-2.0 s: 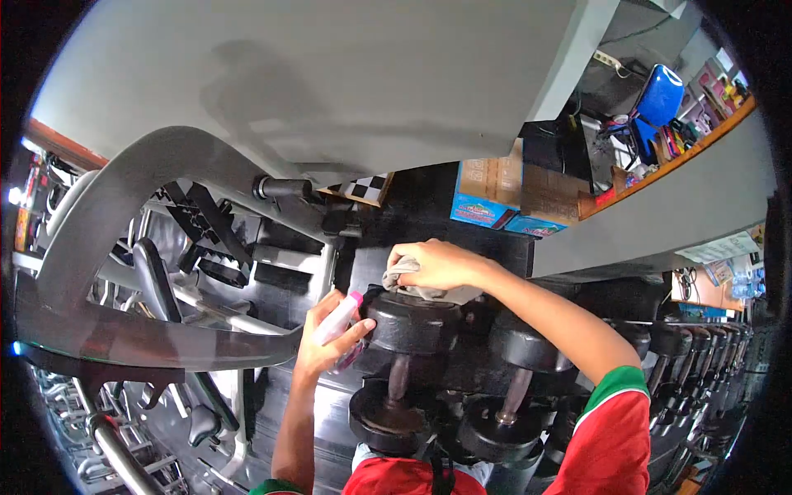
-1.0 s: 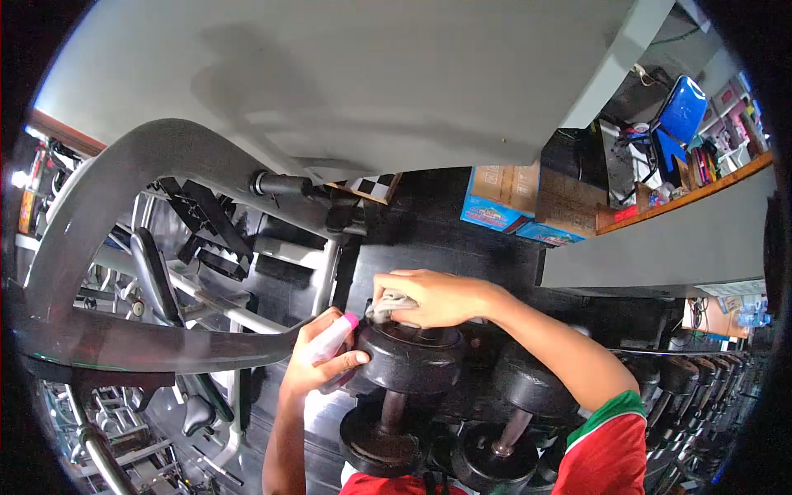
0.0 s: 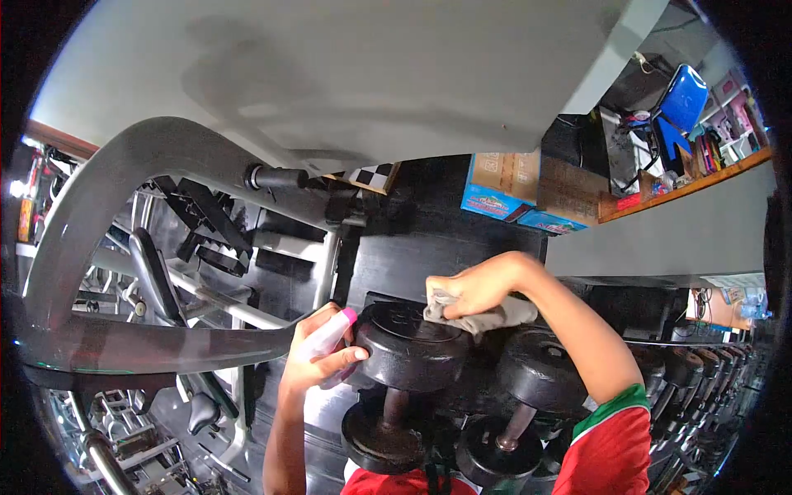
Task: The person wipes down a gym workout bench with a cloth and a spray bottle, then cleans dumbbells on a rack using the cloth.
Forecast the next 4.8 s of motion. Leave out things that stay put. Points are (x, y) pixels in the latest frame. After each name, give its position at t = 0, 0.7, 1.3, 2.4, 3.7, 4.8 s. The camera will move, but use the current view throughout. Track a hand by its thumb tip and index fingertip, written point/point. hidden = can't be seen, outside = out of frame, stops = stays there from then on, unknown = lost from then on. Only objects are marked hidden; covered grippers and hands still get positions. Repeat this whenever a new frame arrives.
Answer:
clear spray bottle with pink nozzle: (329, 345) (327, 364) outside outside outside (425, 494)
grey cleaning cloth: (470, 314) (483, 385) outside outside (534, 485) (513, 441)
left hand: (370, 358)/(346, 342) (363, 354)/(344, 355) outside outside outside/(450, 494) (456, 490)/(447, 487)
right hand: (446, 316)/(438, 303) (487, 392)/(471, 369) outside outside (529, 485)/(543, 481) (540, 428)/(531, 417)

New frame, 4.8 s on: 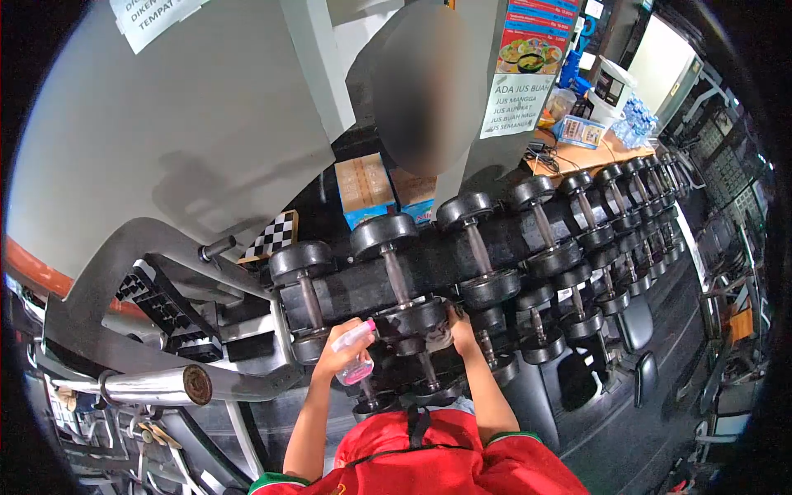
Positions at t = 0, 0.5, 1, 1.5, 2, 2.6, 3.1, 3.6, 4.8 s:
clear spray bottle with pink nozzle: (354, 354) (353, 356) (331, 372) (324, 377) (324, 376) (325, 377) (326, 378) (331, 378) (335, 376)
grey cleaning cloth: (443, 330) (414, 328) (433, 323) (414, 322) (420, 313) (388, 336) (434, 350) (391, 349) (418, 343)
left hand: (373, 339)/(366, 341) (368, 338)/(365, 340) (342, 342)/(342, 345) (332, 347)/(336, 347) (336, 349)/(339, 348) (337, 350)/(342, 352) stops
right hand: (450, 303)/(443, 305) (402, 337)/(402, 319) (408, 333)/(401, 319) (364, 329)/(365, 323) (371, 319)/(371, 315) (388, 344)/(382, 331) (450, 342)/(451, 333) (404, 344)/(410, 338) (426, 337)/(436, 331)

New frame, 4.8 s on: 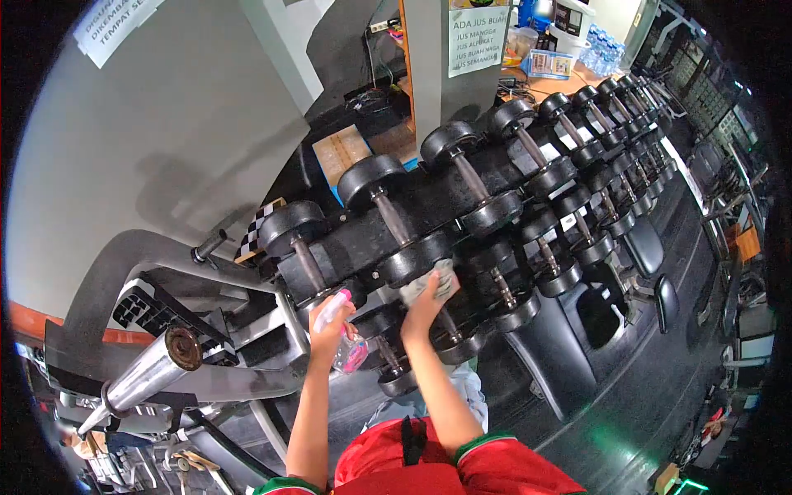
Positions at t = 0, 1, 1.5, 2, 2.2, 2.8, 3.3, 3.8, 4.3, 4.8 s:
clear spray bottle with pink nozzle: (346, 335) (366, 311) (371, 287) (371, 280) (369, 279) (364, 279) (367, 281) (369, 281) (372, 284) (378, 279)
grey cleaning cloth: (429, 283) (458, 214) (434, 232) (436, 226) (419, 231) (398, 238) (408, 230) (384, 246) (431, 204) (429, 202)
left hand: (349, 306)/(351, 308) (375, 282)/(374, 285) (378, 263)/(377, 272) (374, 262)/(376, 272) (372, 261)/(372, 272) (370, 261)/(373, 269) (367, 263)/(373, 270) (359, 259)/(368, 268) (336, 239)/(363, 257) (369, 216)/(381, 242)
right hand: (436, 274)/(445, 268) (446, 205)/(442, 195) (421, 235)/(419, 229) (428, 231)/(426, 228) (418, 237)/(422, 230) (393, 243)/(395, 239) (379, 260)/(381, 257) (388, 251)/(385, 243) (420, 204)/(418, 194) (423, 202)/(418, 187)

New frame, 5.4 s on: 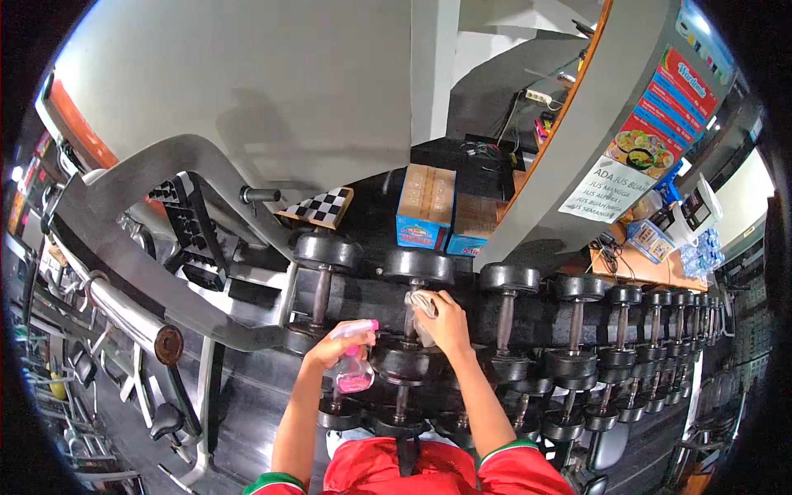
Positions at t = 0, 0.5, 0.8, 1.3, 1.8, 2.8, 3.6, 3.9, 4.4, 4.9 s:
clear spray bottle with pink nozzle: (354, 360) (352, 360) (349, 359) (347, 357) (349, 357) (348, 359) (346, 348) (371, 312) (386, 304) (363, 314)
grey cleaning cloth: (422, 311) (413, 302) (405, 323) (425, 323) (433, 327) (410, 312) (418, 325) (430, 322) (433, 308) (457, 308)
left hand: (372, 338)/(371, 340) (370, 335)/(370, 340) (371, 335)/(370, 342) (370, 328)/(368, 342) (370, 329)/(371, 339) (369, 334)/(372, 339) (375, 318)/(377, 321) (406, 300)/(395, 298) (405, 303)/(396, 298) (382, 311)/(379, 305)
right hand: (420, 310)/(421, 292) (413, 305)/(413, 291) (406, 328)/(405, 314) (421, 323)/(421, 309) (427, 319)/(435, 321) (398, 312)/(404, 305) (411, 328)/(419, 317) (426, 321)/(434, 310) (437, 309)/(446, 298) (453, 295)/(467, 297)

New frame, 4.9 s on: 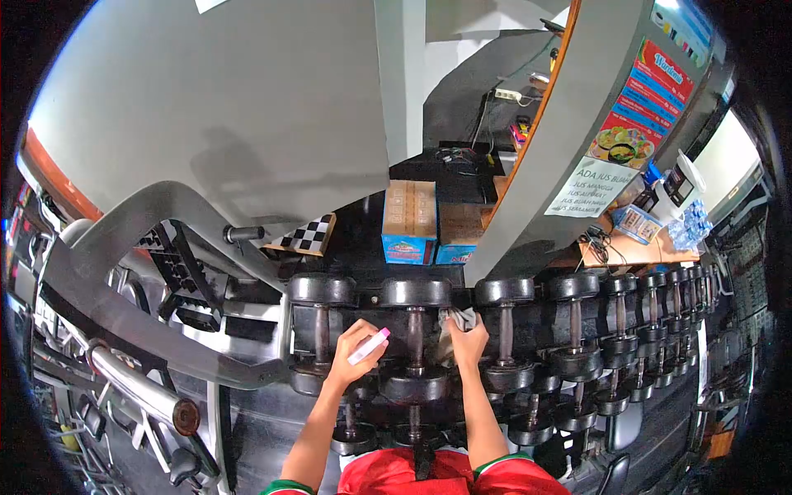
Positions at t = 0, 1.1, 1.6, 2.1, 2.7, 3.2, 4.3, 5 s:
clear spray bottle with pink nozzle: (366, 349) (359, 344) (353, 340) (347, 342) (334, 341) (336, 340) (398, 316) (393, 319)
grey cleaning cloth: (457, 327) (417, 325) (393, 319) (383, 326) (420, 316) (415, 319) (476, 330) (449, 289)
left hand: (385, 344)/(381, 339) (378, 339)/(374, 334) (369, 337)/(368, 332) (363, 336)/(360, 332) (345, 330)/(348, 329) (348, 332)/(349, 329) (440, 299)/(418, 311) (416, 282)/(415, 301)
right hand: (451, 315)/(465, 314) (411, 318)/(424, 313) (387, 320)/(399, 310) (391, 322)/(391, 320) (380, 322)/(381, 317) (370, 316)/(374, 316) (486, 319)/(482, 314) (446, 293)/(454, 280)

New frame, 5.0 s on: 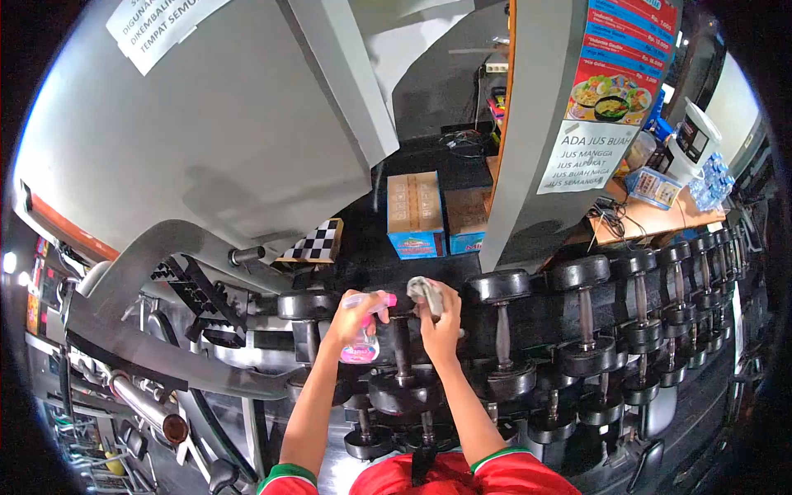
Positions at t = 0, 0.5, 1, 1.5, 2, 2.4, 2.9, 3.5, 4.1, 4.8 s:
clear spray bottle with pink nozzle: (363, 333) (369, 330) (365, 331) (337, 342) (323, 340) (317, 339) (316, 339) (326, 329) (343, 305) (344, 293)
grey cleaning cloth: (424, 295) (437, 296) (447, 300) (387, 306) (377, 295) (410, 290) (360, 296) (382, 291) (406, 273) (413, 274)
left hand: (381, 294)/(388, 312) (364, 290)/(378, 317) (359, 298)/(380, 316) (324, 319)/(349, 332) (311, 318)/(335, 326) (301, 317)/(325, 322) (298, 323)/(325, 325) (322, 306)/(341, 320) (346, 273)/(360, 294) (342, 270)/(360, 292)
right hand: (422, 300)/(430, 285) (430, 297)/(436, 288) (444, 293)/(444, 291) (363, 313)/(360, 294) (377, 311)/(379, 287) (362, 314)/(359, 298) (365, 307)/(363, 292) (372, 296)/(370, 282) (397, 276)/(408, 273) (417, 279)/(407, 277)

